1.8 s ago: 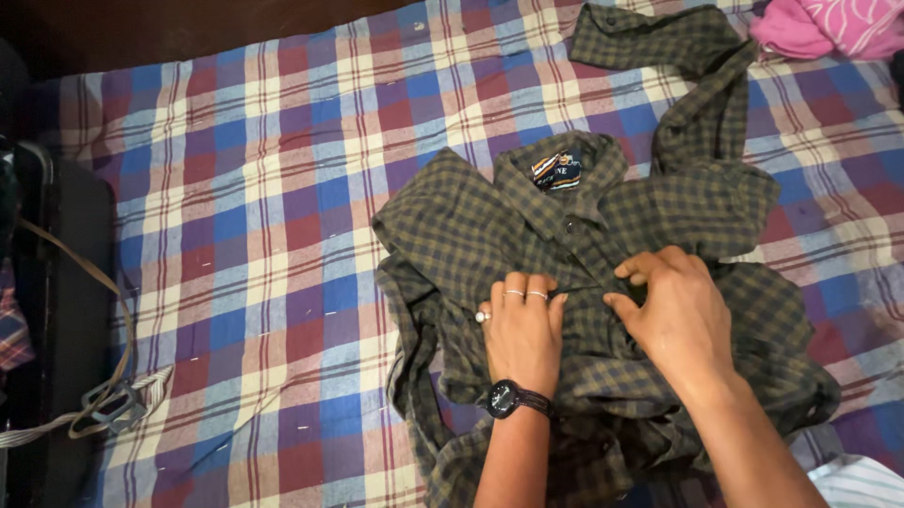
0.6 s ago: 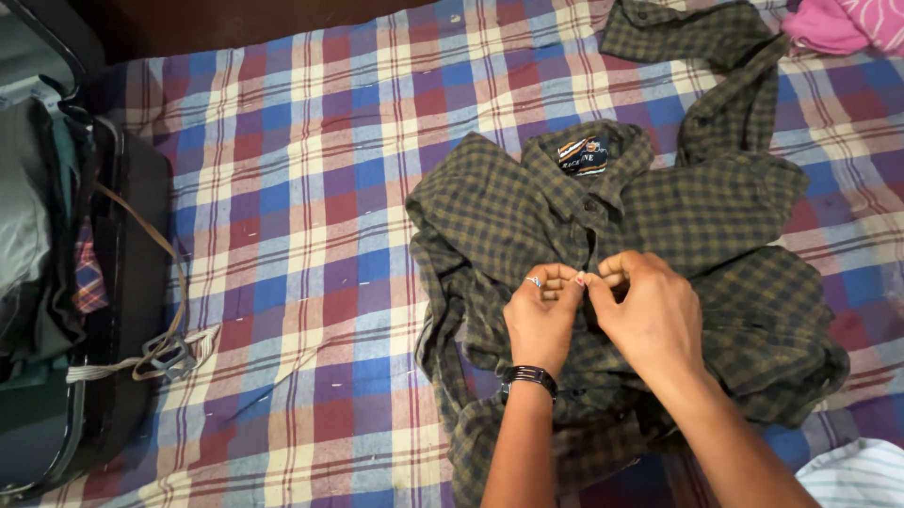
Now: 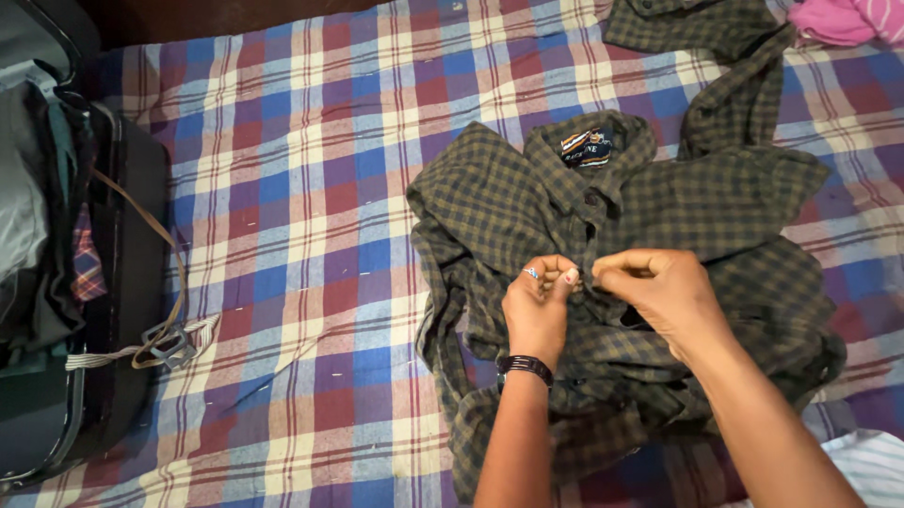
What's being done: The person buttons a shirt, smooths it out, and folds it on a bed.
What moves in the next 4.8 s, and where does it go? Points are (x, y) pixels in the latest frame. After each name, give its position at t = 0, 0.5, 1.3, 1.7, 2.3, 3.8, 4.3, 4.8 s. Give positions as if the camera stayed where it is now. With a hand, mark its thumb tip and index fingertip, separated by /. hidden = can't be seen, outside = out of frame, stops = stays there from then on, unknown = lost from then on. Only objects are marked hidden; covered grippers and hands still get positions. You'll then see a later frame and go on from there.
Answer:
olive green checked shirt: (600, 317) (599, 319) (600, 321) (611, 308) (593, 209) (586, 243) stops
left hand: (574, 272)/(573, 271) (578, 268)/(575, 267) (569, 268)/(545, 257) (577, 267)/(556, 241) (517, 142)/(504, 99) (563, 280)/(547, 281) (572, 290)/(558, 298) (592, 331)/(580, 319)
right hand: (600, 274)/(595, 267) (591, 276)/(598, 263) (584, 282)/(590, 268) (633, 241)/(628, 224) (593, 137)/(611, 95) (660, 252)/(682, 248) (616, 312)/(615, 291) (630, 281)/(645, 286)

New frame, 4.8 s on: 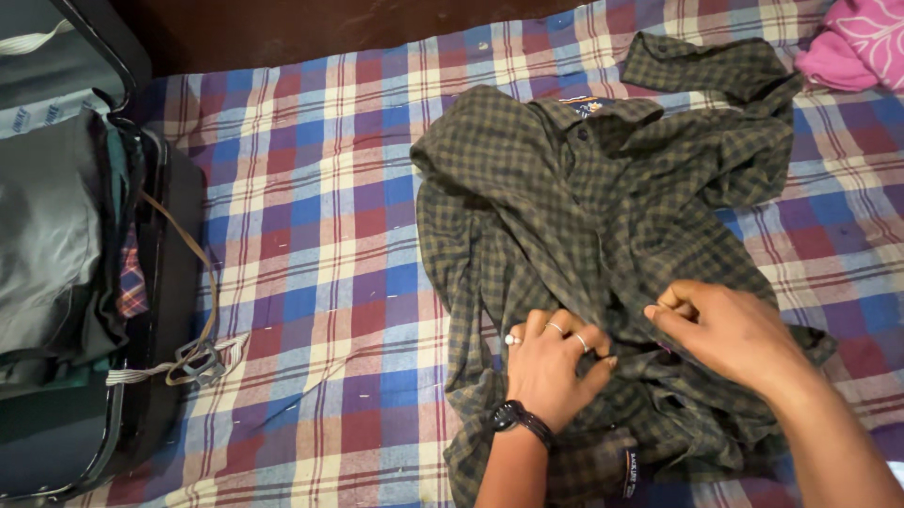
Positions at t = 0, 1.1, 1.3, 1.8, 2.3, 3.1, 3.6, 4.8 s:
olive green checked shirt: (605, 275) (593, 288) (591, 290) (595, 279) (598, 235) (592, 224) (605, 230) (596, 240)
left hand: (614, 363)/(602, 350) (576, 341)/(565, 322) (578, 345)/(566, 324) (551, 273)/(548, 255) (574, 175)/(570, 149) (569, 154)/(561, 118) (590, 297)/(587, 244) (579, 282)/(562, 267)
right hand: (650, 313)/(665, 318) (605, 355)/(581, 326) (599, 356)/(578, 324) (628, 323)/(635, 295) (636, 298)/(643, 272) (581, 369)/(586, 348) (604, 303)/(621, 267) (610, 289)/(623, 282)

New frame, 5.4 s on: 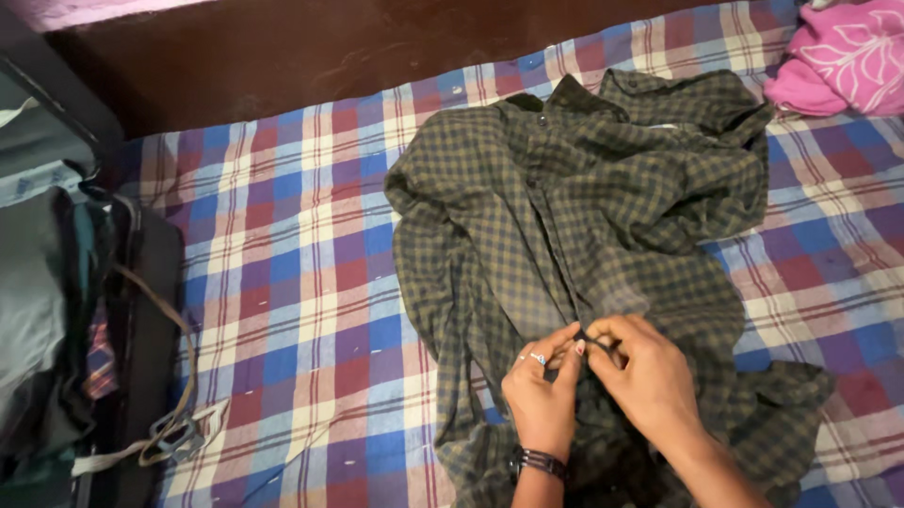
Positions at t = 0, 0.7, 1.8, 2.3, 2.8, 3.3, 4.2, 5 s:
olive green checked shirt: (579, 286) (577, 292) (580, 291) (570, 287) (560, 270) (571, 262) (574, 277) (575, 286)
left hand: (578, 349)/(570, 329) (579, 356)/(573, 340) (581, 352)/(571, 344) (566, 338)/(560, 335) (534, 240)/(527, 240) (565, 279)/(552, 249) (563, 332)/(560, 312) (570, 330)/(563, 332)
right hand: (591, 352)/(598, 334) (590, 353)/(602, 335) (587, 359)/(594, 349) (575, 348)/(590, 339) (649, 278)/(650, 268) (602, 309)/(622, 281) (615, 318)/(617, 310) (593, 332)/(607, 330)

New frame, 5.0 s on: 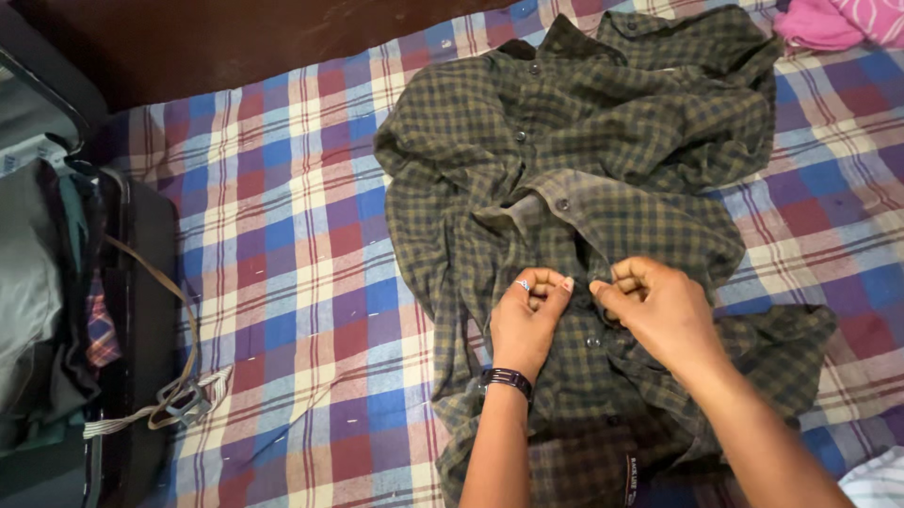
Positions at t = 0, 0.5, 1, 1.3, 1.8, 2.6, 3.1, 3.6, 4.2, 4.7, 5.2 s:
left hand: (573, 285)/(566, 287) (577, 285)/(569, 283) (581, 285)/(573, 281) (583, 286)/(569, 289) (578, 286)/(564, 283) (561, 216)/(554, 204) (580, 316)/(577, 296) (590, 300)/(576, 309) stops
right hand: (596, 287)/(610, 285) (591, 290)/(605, 280) (601, 293)/(597, 287) (588, 296)/(598, 287) (592, 292)/(587, 290) (612, 290)/(628, 268) (617, 297)/(626, 271) (611, 284)/(617, 295) (599, 302)/(614, 296) (601, 306)/(611, 300) (620, 294)/(608, 296)

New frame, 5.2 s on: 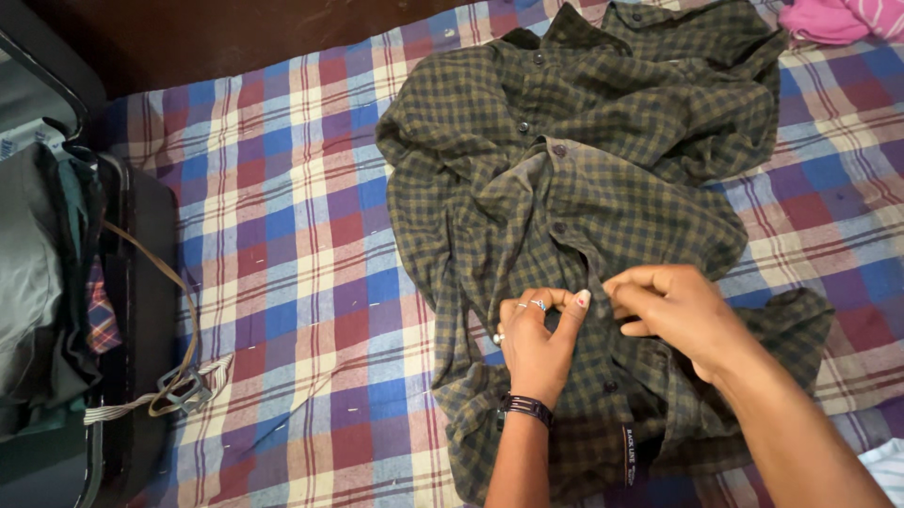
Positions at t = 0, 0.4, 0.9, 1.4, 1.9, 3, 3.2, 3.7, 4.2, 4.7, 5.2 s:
olive green checked shirt: (576, 233) (578, 233) (577, 233) (573, 233) (570, 232) (571, 234) (571, 234) (573, 234) (573, 234) (572, 233) (579, 210)
left hand: (587, 296)/(573, 307) (588, 301)/(576, 307) (596, 306)/(576, 316) (574, 300)/(569, 306) (573, 292)/(565, 302) (587, 304)/(577, 306) (589, 307)/(579, 311) (585, 304)/(577, 305) (581, 309)/(576, 308) (581, 294)/(572, 302) (558, 185)/(553, 192)
right hand: (619, 288)/(606, 290) (602, 305)/(599, 305) (590, 312)/(600, 309) (588, 320)/(598, 303) (585, 304)/(592, 292) (624, 305)/(637, 291) (604, 305)/(624, 289) (607, 295)/(600, 294) (591, 315)/(599, 315) (596, 308)/(596, 301) (650, 265)/(649, 253)

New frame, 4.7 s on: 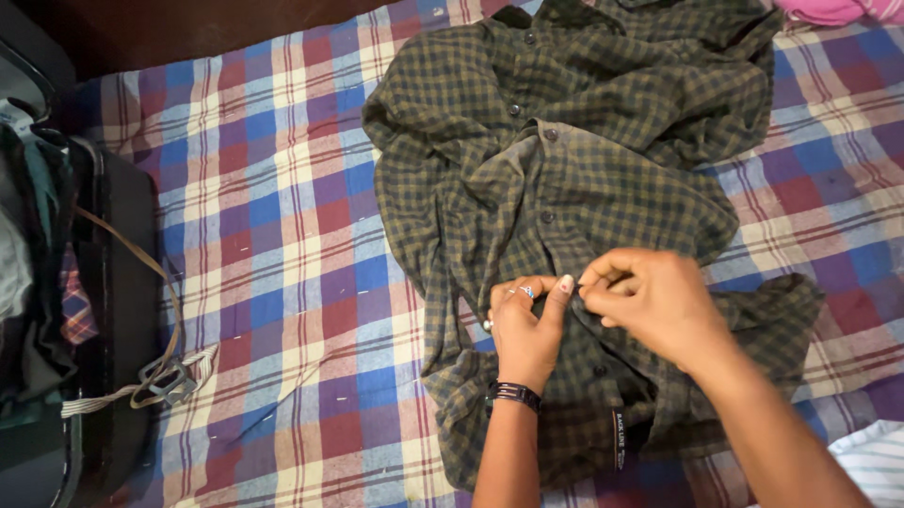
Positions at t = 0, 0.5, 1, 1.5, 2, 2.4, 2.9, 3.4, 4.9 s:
olive green checked shirt: (565, 220) (573, 196) (577, 196) (570, 204) (569, 201) (568, 200) (567, 204) (563, 206) (578, 243)
left hand: (573, 282)/(563, 290) (553, 170)/(547, 177) (596, 281)/(578, 262) (568, 280)/(558, 277) (582, 282)/(576, 289) (584, 288)/(580, 294) (583, 300)/(579, 294) (589, 294)/(583, 302) (490, 118)/(464, 80)
right hand: (587, 296)/(588, 290) (644, 253)/(643, 241) (655, 280)/(648, 246) (623, 286)/(629, 276) (606, 287)/(607, 281) (619, 275)/(607, 276) (589, 299)/(601, 297) (597, 301)/(608, 290) (624, 105)/(634, 57)

